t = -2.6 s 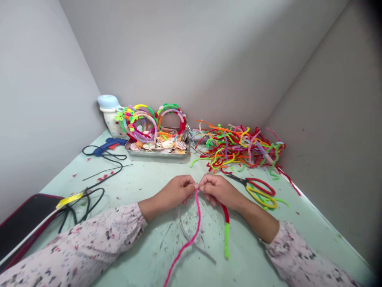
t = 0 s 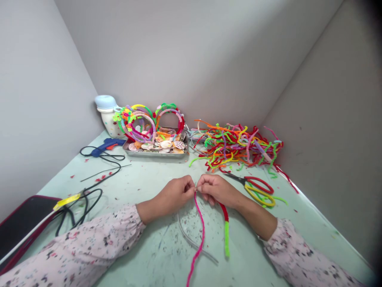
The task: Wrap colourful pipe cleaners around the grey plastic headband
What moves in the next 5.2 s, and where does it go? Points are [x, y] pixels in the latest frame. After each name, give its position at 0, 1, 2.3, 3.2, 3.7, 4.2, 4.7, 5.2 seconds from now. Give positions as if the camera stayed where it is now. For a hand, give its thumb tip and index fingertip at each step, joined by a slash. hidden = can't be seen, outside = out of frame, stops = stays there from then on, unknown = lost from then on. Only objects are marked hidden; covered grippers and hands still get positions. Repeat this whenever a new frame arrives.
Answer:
partly wrapped grey headband: [200, 191] [200, 192] [199, 190] [200, 190] [200, 191] [200, 186] [200, 180] [204, 172]
pink pipe cleaner: [202, 239] [201, 239] [198, 239] [199, 241] [198, 240] [197, 237] [195, 229] [205, 200]
left hand: [195, 189]/[194, 193] [193, 191]/[194, 193] [193, 191]/[194, 194] [193, 192]/[192, 195] [193, 194]/[193, 197] [191, 180]/[197, 190] [201, 190]/[200, 187] [204, 197]/[204, 192]
right hand: [200, 189]/[200, 191] [200, 190]/[200, 191] [200, 188]/[200, 189] [199, 192]/[197, 192] [200, 194]/[198, 193] [203, 188]/[202, 189] [204, 181]/[203, 185] [207, 174]/[207, 180]

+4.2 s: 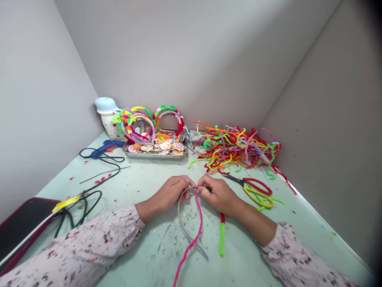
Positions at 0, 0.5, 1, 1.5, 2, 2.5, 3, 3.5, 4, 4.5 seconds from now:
partly wrapped grey headband: [199, 187] [199, 181] [202, 173] [208, 177] [208, 177] [197, 181] [197, 184] [197, 188] [200, 191] [202, 193]
pink pipe cleaner: [196, 238] [194, 230] [204, 201] [208, 198] [185, 210] [176, 223] [173, 223] [170, 224] stops
left hand: [189, 182]/[195, 191] [200, 192]/[199, 188] [202, 198]/[202, 193] [206, 211]/[207, 203] [191, 176]/[193, 177] [197, 186]/[196, 188] [193, 187]/[194, 189] [192, 189]/[194, 193] [193, 193]/[195, 197] [193, 196]/[197, 198]
right hand: [202, 189]/[201, 191] [202, 183]/[201, 186] [205, 176]/[206, 181] [208, 170]/[208, 175] [208, 174]/[207, 178] [198, 184]/[197, 183] [198, 185]/[198, 189] [198, 187]/[199, 190] [202, 189]/[203, 192] [203, 191]/[204, 194]

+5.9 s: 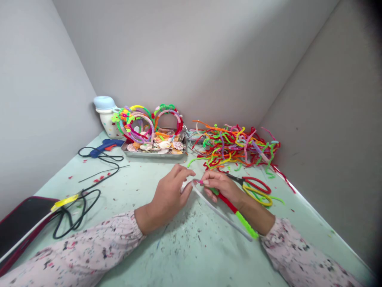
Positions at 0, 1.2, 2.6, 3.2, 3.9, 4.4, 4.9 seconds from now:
pink pipe cleaner: [198, 181] [176, 170] [180, 169] [193, 154] [213, 155] [234, 178] [230, 175]
left hand: [191, 183]/[195, 176] [193, 185]/[194, 188] [194, 190]/[197, 192] [192, 188]/[195, 188] [190, 191]/[197, 190] [191, 192]/[200, 191] [193, 186]/[197, 185]
right hand: [205, 182]/[205, 185] [199, 186]/[199, 189] [199, 189]/[200, 193] [199, 187]/[200, 190] [200, 189]/[201, 192] [200, 189]/[203, 192] [201, 185]/[202, 188]

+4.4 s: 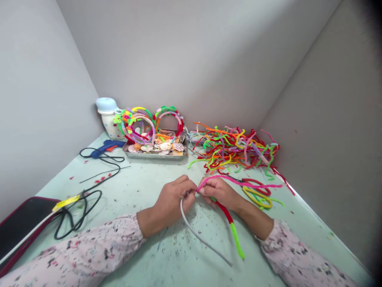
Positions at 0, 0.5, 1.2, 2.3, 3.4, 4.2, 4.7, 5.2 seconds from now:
pink pipe cleaner: [234, 180] [230, 177] [226, 177] [217, 234] [212, 224] [210, 221] [206, 218] [206, 220]
right hand: [200, 191]/[202, 194] [201, 187]/[202, 190] [200, 188]/[196, 186] [199, 190]/[195, 189] [201, 188]/[199, 190] stops

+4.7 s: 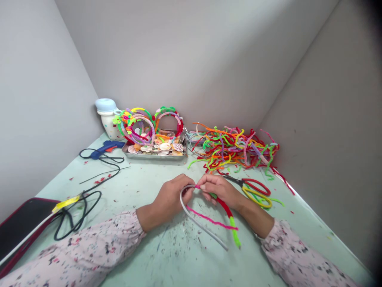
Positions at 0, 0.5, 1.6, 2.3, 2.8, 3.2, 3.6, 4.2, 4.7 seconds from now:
partly wrapped grey headband: [201, 188] [200, 188] [199, 185] [199, 190] [200, 190] [201, 191] [202, 194] [201, 191] [206, 182]
pink pipe cleaner: [206, 218] [206, 220] [181, 223] [181, 228] [181, 228] [181, 227] [181, 228] [182, 228] [180, 197]
left hand: [190, 190]/[195, 189] [191, 190]/[196, 187] [194, 187]/[195, 185] [195, 189]/[195, 193] [192, 190]/[197, 193] [191, 190]/[200, 190] [190, 194]/[200, 192] [193, 190]/[199, 190] [188, 175]/[188, 174]
right hand: [202, 187]/[200, 189] [202, 187]/[200, 188] [201, 186]/[200, 186] [199, 189]/[200, 192] [200, 189]/[202, 193] [201, 190]/[204, 194] [202, 192]/[204, 195] [201, 190]/[201, 195] [206, 180]/[205, 183]

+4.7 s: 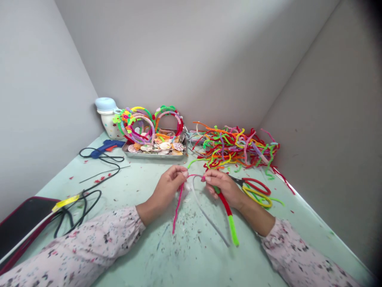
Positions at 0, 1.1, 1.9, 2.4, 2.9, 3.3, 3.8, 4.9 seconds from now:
partly wrapped grey headband: [206, 180] [197, 183] [197, 185] [198, 186] [198, 187] stops
pink pipe cleaner: [180, 195] [179, 170] [183, 167] [185, 167] [184, 169] [187, 160] [193, 154] [193, 163]
left hand: [188, 173]/[188, 172] [195, 183]/[194, 185] [193, 186]/[195, 188] [193, 186]/[195, 186] [189, 187]/[194, 188] [189, 189]/[195, 190] [187, 188]/[195, 188] [193, 182]/[191, 192]
right hand: [206, 178]/[205, 181] [199, 186]/[197, 186] [197, 188]/[197, 190] [198, 187]/[199, 191] [198, 188]/[199, 192] [199, 188]/[200, 193] [199, 188]/[199, 192] [197, 188]/[196, 192]

